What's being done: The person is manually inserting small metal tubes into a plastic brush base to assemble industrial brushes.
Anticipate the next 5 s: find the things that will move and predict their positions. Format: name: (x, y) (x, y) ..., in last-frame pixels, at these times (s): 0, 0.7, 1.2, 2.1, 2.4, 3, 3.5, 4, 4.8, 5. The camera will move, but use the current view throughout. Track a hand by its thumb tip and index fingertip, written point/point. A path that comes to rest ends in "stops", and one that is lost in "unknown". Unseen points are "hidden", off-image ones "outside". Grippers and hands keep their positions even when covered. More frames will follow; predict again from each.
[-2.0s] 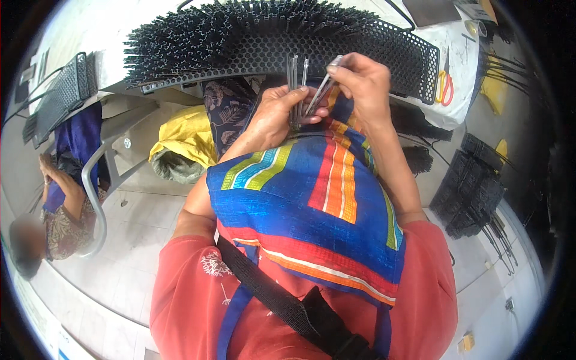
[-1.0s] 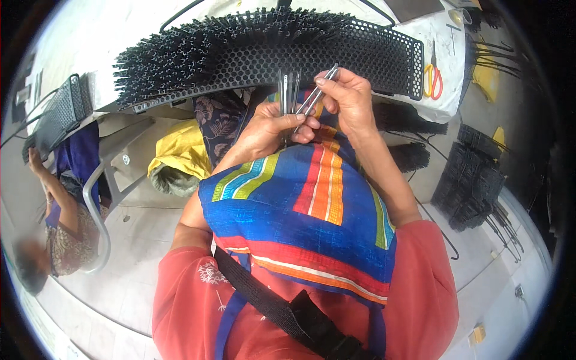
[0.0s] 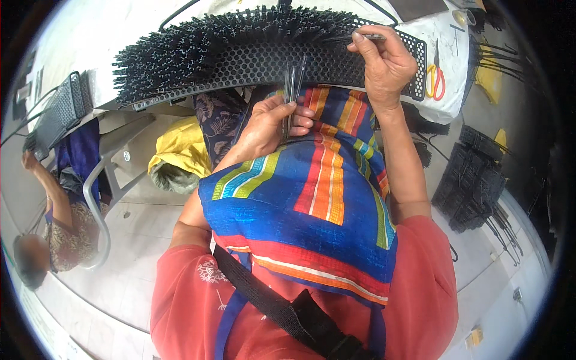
small bunch of thin metal tubes: (291, 95) (290, 92) (294, 94) (275, 92) (268, 102) (256, 98) (257, 95) (272, 94) (270, 91) (280, 92)
few thin metal tubes: (351, 38) (337, 34) hidden hidden hidden hidden hidden hidden hidden hidden
few thin metal tubes: hidden hidden (309, 90) (294, 101) (285, 51) (254, 35) (229, 36) hidden hidden hidden
left hand: (292, 102)/(304, 102) (291, 98)/(303, 99) (297, 102)/(309, 103) (281, 100)/(293, 98) (273, 113)/(285, 116) (261, 106)/(275, 107) (261, 104)/(276, 102) (281, 112)/(297, 112) (268, 101)/(278, 99) (275, 110)/(286, 107)
right hand: (355, 34)/(357, 30) (341, 31)/(345, 24) (305, 73)/(305, 67) (296, 80)/(296, 77) (302, 42)/(302, 33) (265, 34)/(266, 27) (230, 27)/(230, 18) (268, 87)/(274, 88) (283, 82)/(287, 79) (278, 84)/(277, 81)

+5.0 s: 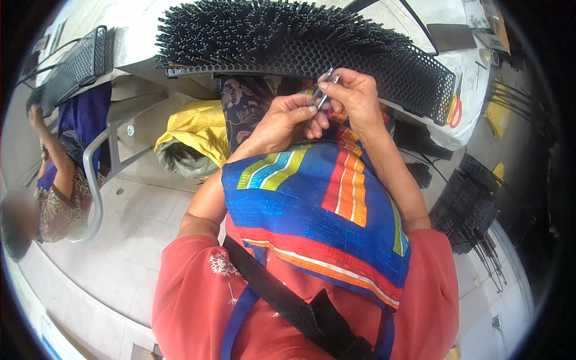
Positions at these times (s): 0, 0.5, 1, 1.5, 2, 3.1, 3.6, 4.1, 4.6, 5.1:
small bunch of thin metal tubes: (322, 92) (347, 46) (339, 37) (337, 37) (332, 34) hidden hidden hidden hidden hidden
left hand: (314, 108)/(325, 107) (304, 104)/(312, 105) (298, 102)/(307, 101) (298, 101)/(305, 99) (298, 100)/(306, 99) (254, 102)/(260, 97) (208, 145)/(203, 144) (231, 132)/(219, 130) (223, 133)/(220, 127) (253, 121)/(248, 117)
right hand: (323, 84)/(322, 80) (352, 42)/(358, 37) (344, 36)/(350, 32) (345, 35)/(350, 30) (339, 30)/(342, 26) (348, 31)/(341, 2) (344, 65)/(337, 42) (342, 96)/(333, 82) (330, 103)/(322, 93) (330, 106)/(323, 95)

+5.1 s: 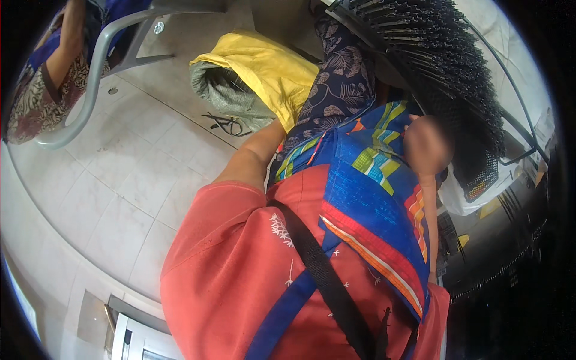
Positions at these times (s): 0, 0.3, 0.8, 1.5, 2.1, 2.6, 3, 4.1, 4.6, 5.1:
large bundle of thin metal tubes: hidden hidden hidden hidden hidden hidden hidden hidden (234, 89) (262, 64)
left hand: (299, 86)/(295, 80) (299, 90)/(295, 84) (286, 98)/(283, 92) (289, 92)/(286, 87) (287, 89)/(285, 85) (285, 89)/(283, 86) (283, 86)/(281, 84) (274, 77)/(272, 76) (241, 103)/(235, 104) (276, 74)/(271, 58)
right hand: (411, 129)/(412, 118) (411, 129)/(412, 118) (410, 129)/(411, 118) (406, 127)/(408, 115) (404, 126)/(406, 114) (402, 125)/(404, 113) (401, 124)/(403, 113) (397, 121)/(398, 110) (390, 113)/(391, 102) (392, 107)/(394, 97)

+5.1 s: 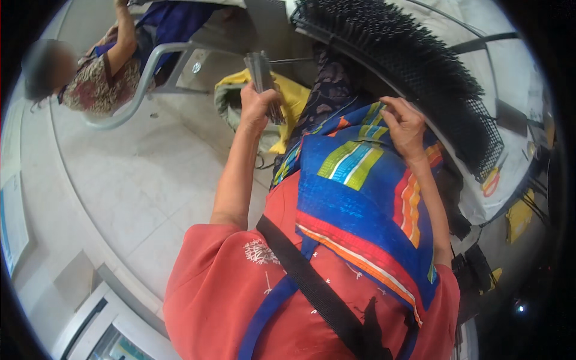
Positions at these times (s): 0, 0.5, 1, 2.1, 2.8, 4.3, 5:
large bundle of thin metal tubes: (265, 85) (383, 103) (388, 129) (395, 123) (398, 115) (391, 144) (407, 120)
left hand: (277, 94)/(273, 81) (383, 128)/(401, 114) (381, 158)/(397, 144) (399, 144)/(405, 139) (404, 132)/(410, 131) (404, 158)/(404, 163) (404, 128)/(407, 122)
right hand: (386, 111)/(385, 100) (418, 90)/(424, 66) (426, 100)/(409, 85) (415, 123)/(414, 124) (418, 115)/(416, 115) (412, 133)/(414, 122) (387, 148)/(390, 133)

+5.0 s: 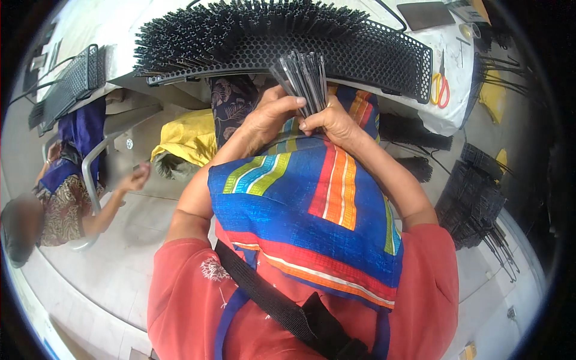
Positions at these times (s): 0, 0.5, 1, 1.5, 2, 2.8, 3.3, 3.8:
large bundle of thin metal tubes: (306, 88) (306, 92) (304, 87) (318, 78) (289, 93) (285, 100) (284, 99) (281, 98)
left hand: (304, 100)/(308, 89) (316, 99)/(315, 99) (324, 94)/(323, 88) (339, 92)/(332, 84) (309, 106)/(307, 100) (299, 118)/(304, 105) (300, 116)/(303, 106) (297, 113)/(301, 101)
right hand: (303, 127)/(298, 111) (298, 122)/(288, 108) (328, 101)/(313, 99) (348, 80)/(327, 82) (320, 92)/(313, 94) (308, 88)/(308, 88) (297, 100)/(297, 97) (302, 95)/(303, 99)

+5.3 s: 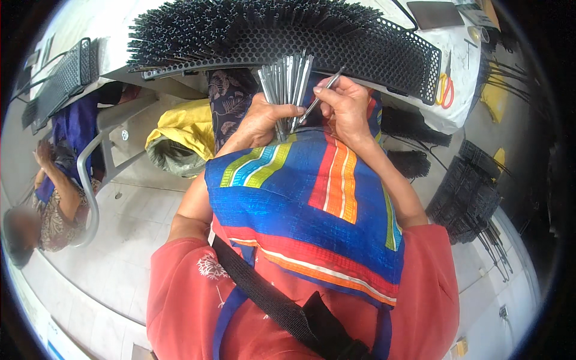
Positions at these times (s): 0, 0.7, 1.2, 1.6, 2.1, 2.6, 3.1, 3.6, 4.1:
large bundle of thin metal tubes: (285, 94) (284, 93) (284, 93) (286, 94) (286, 94) (283, 92) (284, 91) (292, 89) (300, 106)
single thin metal tube: (321, 94) (310, 91) (312, 92) (317, 94) (316, 98) (320, 93) hidden hidden hidden
left hand: (302, 112)/(302, 98) (298, 110)/(303, 96) (299, 107)/(300, 94) (300, 108)/(301, 93) (300, 109)/(301, 91) (298, 107)/(301, 96) (299, 101)/(305, 92) (310, 106)/(313, 90) (310, 142)/(319, 115)
right hand: (315, 90)/(317, 89) (303, 94)/(306, 97) (308, 96)/(307, 96) (309, 98)/(309, 99) (308, 97)/(309, 98) (311, 93)/(316, 92) (331, 93)/(334, 86) (319, 99)/(314, 81) (305, 97)/(291, 74)

